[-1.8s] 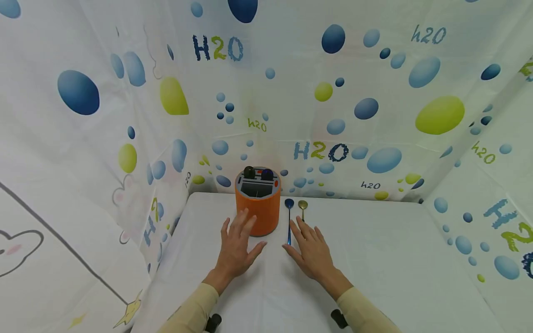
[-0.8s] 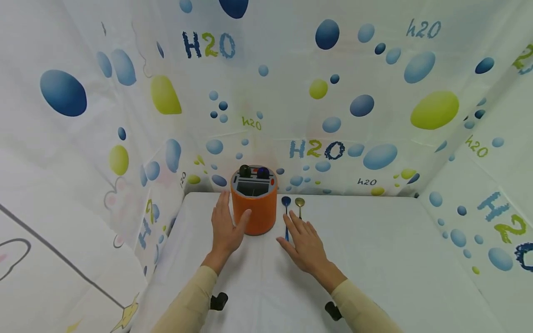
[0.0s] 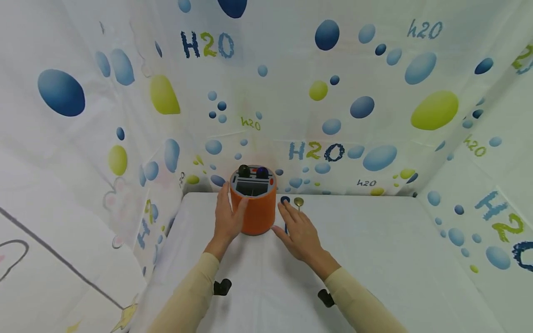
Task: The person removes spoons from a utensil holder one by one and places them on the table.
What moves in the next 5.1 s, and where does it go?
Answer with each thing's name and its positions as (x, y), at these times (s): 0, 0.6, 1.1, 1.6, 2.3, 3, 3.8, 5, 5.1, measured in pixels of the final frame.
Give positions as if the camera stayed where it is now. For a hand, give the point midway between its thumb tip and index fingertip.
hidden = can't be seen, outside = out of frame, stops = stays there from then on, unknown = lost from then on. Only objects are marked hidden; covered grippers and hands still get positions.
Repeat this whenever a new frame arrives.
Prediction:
right hand: (269, 215) (268, 211) (264, 206) (265, 195) (263, 183) (264, 177) (259, 173) (253, 172) (253, 172)

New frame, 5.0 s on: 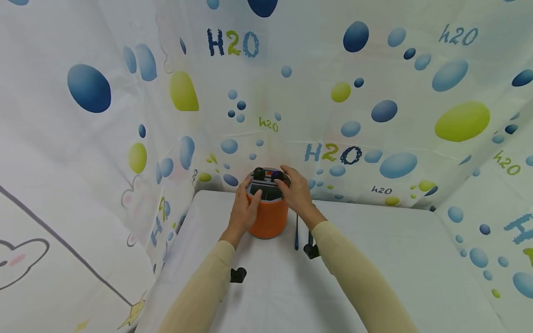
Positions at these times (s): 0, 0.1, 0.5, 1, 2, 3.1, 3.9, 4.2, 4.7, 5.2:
right hand: (272, 173) (271, 173) (271, 174) (270, 172) (270, 172) (271, 168) (272, 165) (272, 165) (271, 161) (272, 158)

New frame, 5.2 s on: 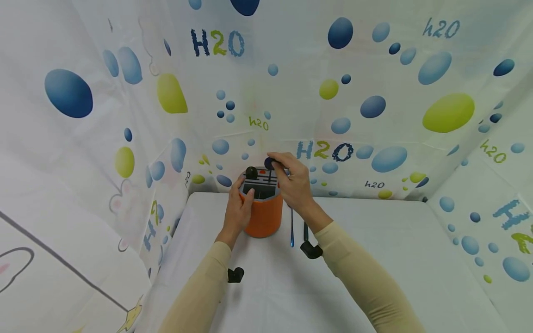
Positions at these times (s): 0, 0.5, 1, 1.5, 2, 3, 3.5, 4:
purple long-handled spoon: (270, 166) (270, 166) (272, 164) (273, 163) (272, 160) (276, 166) (277, 172) (280, 181)
right hand: (264, 159) (264, 157) (266, 155) (268, 152) (267, 149) (271, 154) (273, 161) (277, 169)

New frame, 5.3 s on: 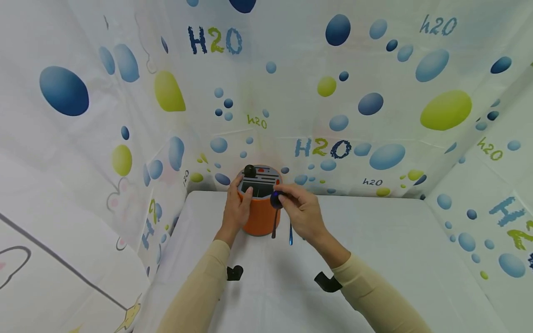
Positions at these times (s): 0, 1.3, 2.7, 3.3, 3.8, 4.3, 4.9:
purple long-handled spoon: (276, 209) (279, 237) (279, 258) (279, 262) (278, 267) stops
right hand: (269, 193) (273, 216) (273, 232) (273, 236) (273, 239) stops

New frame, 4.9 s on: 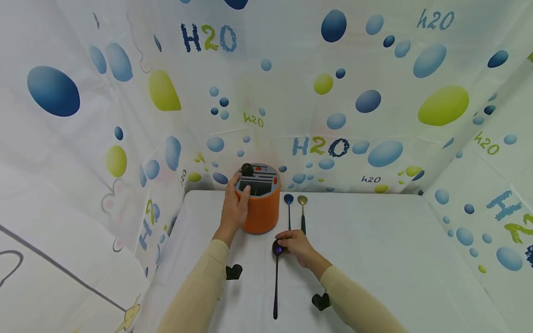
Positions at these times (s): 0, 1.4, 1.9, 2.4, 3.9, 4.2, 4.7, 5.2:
right hand: (270, 241) (270, 244) (270, 245) (271, 245) (274, 244) (276, 238) (277, 235) (276, 232)

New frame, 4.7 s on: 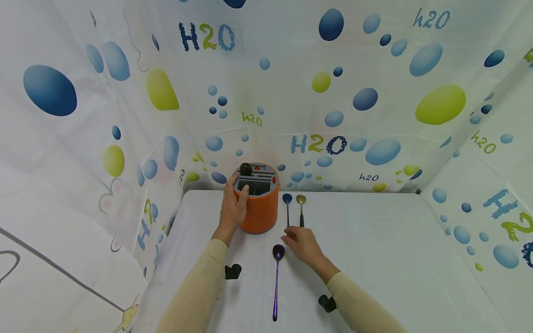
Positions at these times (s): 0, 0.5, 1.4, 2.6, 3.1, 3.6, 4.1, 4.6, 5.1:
right hand: (277, 235) (275, 232) (267, 201) (258, 182) (255, 180) (252, 176) (248, 172) (245, 169) (244, 166)

